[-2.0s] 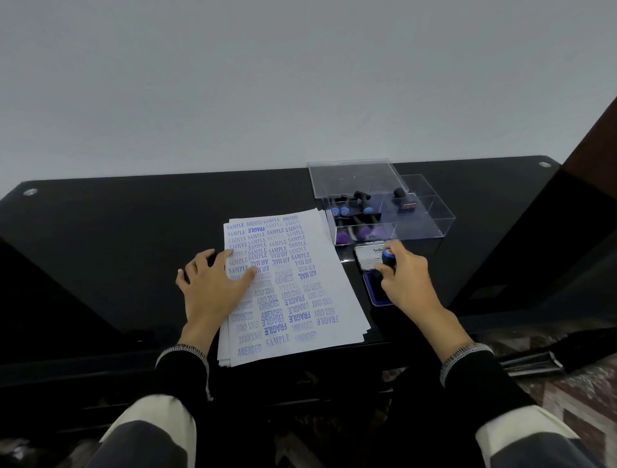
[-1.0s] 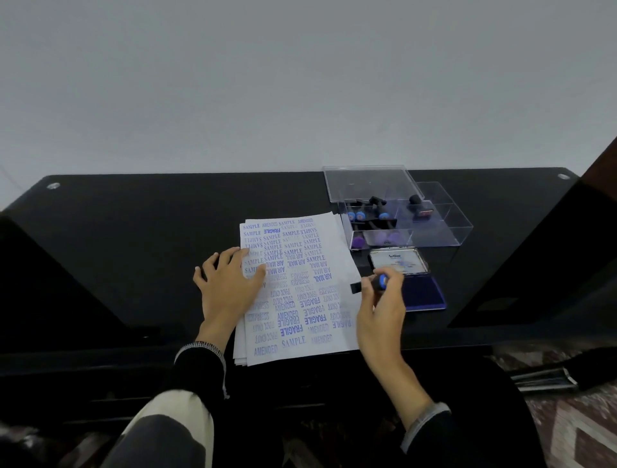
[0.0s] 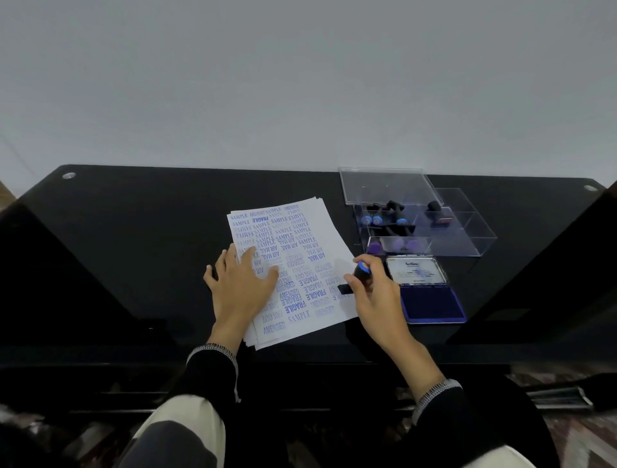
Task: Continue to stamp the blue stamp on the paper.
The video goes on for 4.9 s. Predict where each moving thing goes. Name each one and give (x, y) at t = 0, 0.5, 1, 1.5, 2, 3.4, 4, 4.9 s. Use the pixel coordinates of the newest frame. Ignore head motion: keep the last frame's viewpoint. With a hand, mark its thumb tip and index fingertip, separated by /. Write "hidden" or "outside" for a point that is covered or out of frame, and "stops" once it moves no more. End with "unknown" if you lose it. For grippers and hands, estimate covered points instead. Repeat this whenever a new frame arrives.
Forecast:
stack of stamped white paper: (292, 268) (293, 268) (293, 268) (293, 268) (293, 268) (293, 268) (297, 266) (305, 266)
black stamp with light blue cap: (359, 277) (351, 290) (348, 290) (397, 274) (392, 274) (436, 296) stops
left hand: (273, 264)/(250, 245) (274, 264)/(250, 245) (274, 264)/(249, 245) (274, 265)/(250, 245) (275, 265)/(260, 250) (397, 297)/(404, 273) (283, 257)/(252, 251) (273, 256)/(262, 241)
right hand: (348, 275)/(352, 261) (342, 291)/(342, 278) (337, 292)/(341, 280) (385, 267)/(392, 263) (386, 266)/(392, 262) (429, 296)/(431, 287) (429, 297)/(431, 294) (430, 296)/(432, 297)

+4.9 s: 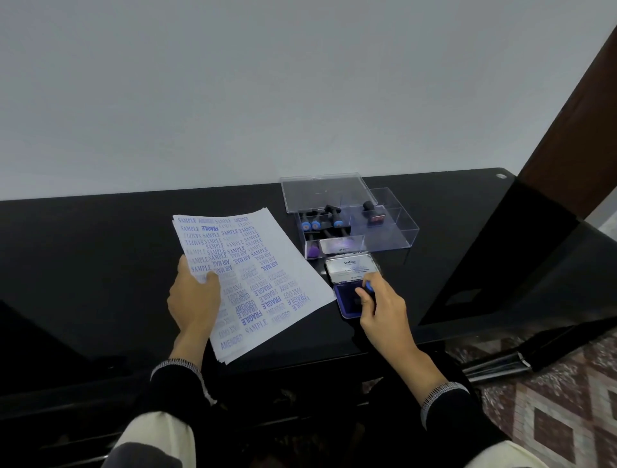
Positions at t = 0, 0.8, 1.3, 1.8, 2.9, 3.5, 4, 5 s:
stack of stamped white paper: (246, 278) (246, 277) (247, 283) (242, 310) (252, 310) stops
black stamp with light blue cap: (368, 290) (365, 289) (363, 282) (308, 260) (266, 218) (261, 221) (260, 225) (260, 226)
left hand: (212, 272)/(199, 259) (210, 273)/(199, 261) (205, 279)/(187, 264) (190, 305)/(159, 279) (237, 260)/(229, 245) stops
right hand: (363, 290)/(363, 290) (362, 294)/(363, 293) (355, 281)/(357, 286) (300, 250)/(300, 260) (259, 217)/(261, 217) (254, 220)/(259, 218) (254, 221)/(260, 219) (257, 228)/(258, 221)

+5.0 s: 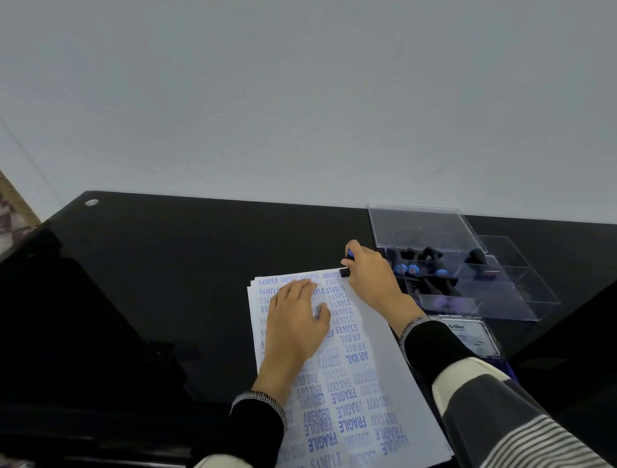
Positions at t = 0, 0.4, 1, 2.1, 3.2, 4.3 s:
stack of stamped white paper: (333, 365) (333, 365) (333, 365) (333, 365) (330, 367) (314, 349)
black stamp with light blue cap: (350, 262) (349, 261) (350, 263) (367, 242) (381, 296) (515, 255)
left hand: (323, 297)/(311, 275) (323, 298)/(311, 276) (323, 298)/(311, 275) (323, 299)/(312, 276) (307, 291)/(294, 294) (384, 310)/(383, 297)
right hand: (347, 264)/(349, 255) (345, 264)/(349, 253) (346, 265)/(350, 255) (355, 243)/(359, 242) (372, 295)/(384, 296) (505, 256)/(507, 248)

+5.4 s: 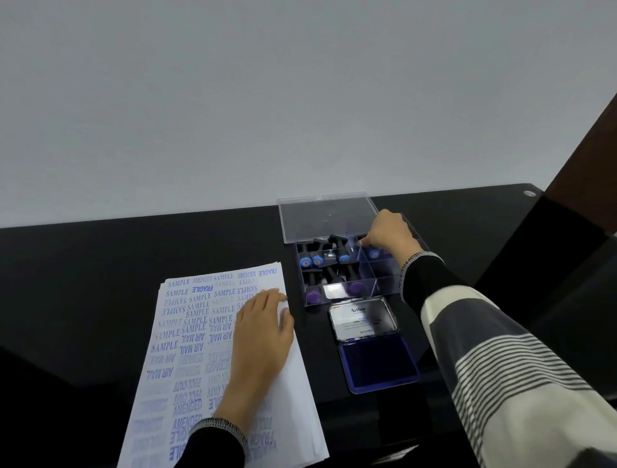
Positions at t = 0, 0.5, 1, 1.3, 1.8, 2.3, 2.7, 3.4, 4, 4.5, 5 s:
stack of stamped white paper: (224, 363) (224, 363) (224, 363) (224, 363) (224, 363) (231, 361) (238, 361) (247, 365) (248, 365) stops
black stamp with dark blue labeled cap: hidden (380, 237) (398, 230) (400, 299) (388, 332) (374, 338) (375, 338) (378, 335) (383, 333) (379, 337) (378, 338)
left hand: (286, 311)/(286, 298) (285, 309)/(286, 298) (287, 309)/(285, 306) (300, 322)/(299, 309) (361, 390)/(340, 328) (205, 332)/(196, 317) (179, 334)/(155, 318) (178, 337)/(171, 317) (179, 336)/(174, 321) stops
right hand: (358, 244)/(376, 229) (381, 234)/(392, 223) (389, 230)/(385, 236) (384, 301)/(394, 280) (369, 336)/(379, 318) (366, 348)/(369, 336) (368, 345)/(371, 338) (369, 343)/(373, 339) (370, 340)/(377, 336) (371, 343)/(374, 339) (369, 345)/(374, 342)

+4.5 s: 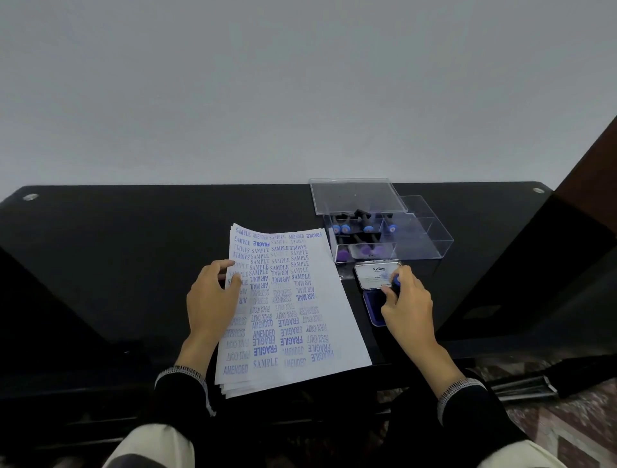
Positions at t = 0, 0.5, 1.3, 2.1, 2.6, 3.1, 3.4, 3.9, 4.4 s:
black stamp with dark blue labeled cap: (396, 286) (396, 286) (314, 225) (313, 232) (313, 230) (337, 211) (342, 211) (435, 270) (408, 293)
left hand: (237, 273)/(231, 261) (238, 273)/(234, 259) (230, 279)/(234, 266) (234, 277)/(233, 263) (234, 277)/(232, 263) (234, 278)/(231, 263) (235, 278)/(233, 262) (305, 290)/(309, 274) (376, 321)/(363, 280)
right hand: (389, 292)/(393, 286) (388, 292)/(392, 288) (308, 226)/(311, 222) (309, 228)/(311, 225) (311, 225)/(311, 223) (338, 205)/(334, 201) (337, 209)/(341, 203) (422, 266)/(421, 272) (400, 288)/(410, 295)

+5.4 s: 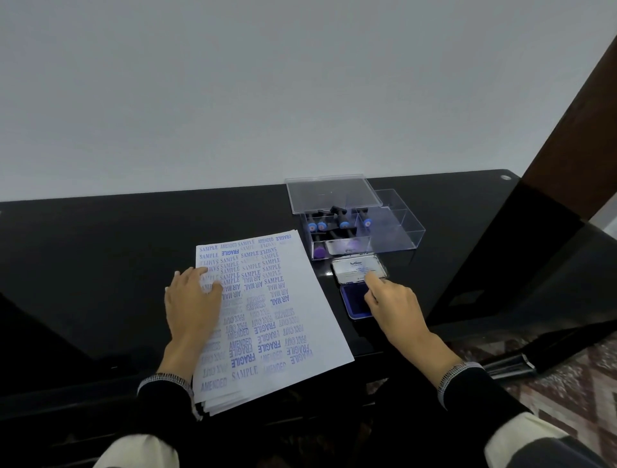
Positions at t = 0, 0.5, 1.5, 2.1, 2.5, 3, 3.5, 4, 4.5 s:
stack of stamped white paper: (263, 312) (266, 313) (260, 325) stops
black stamp with dark blue labeled cap: (379, 290) (377, 293) (373, 272) (308, 244) (294, 247) (298, 244) (289, 247) stops
left hand: (217, 281)/(204, 268) (214, 274)/(209, 256) (215, 286)/(202, 269) (221, 285)/(200, 262) stops
right hand: (377, 305)/(375, 298) (378, 292)/(381, 292) (363, 267)/(369, 280) (301, 240)/(300, 250) (290, 244)/(290, 246) (292, 242)/(295, 245) (284, 247)/(290, 246) stops

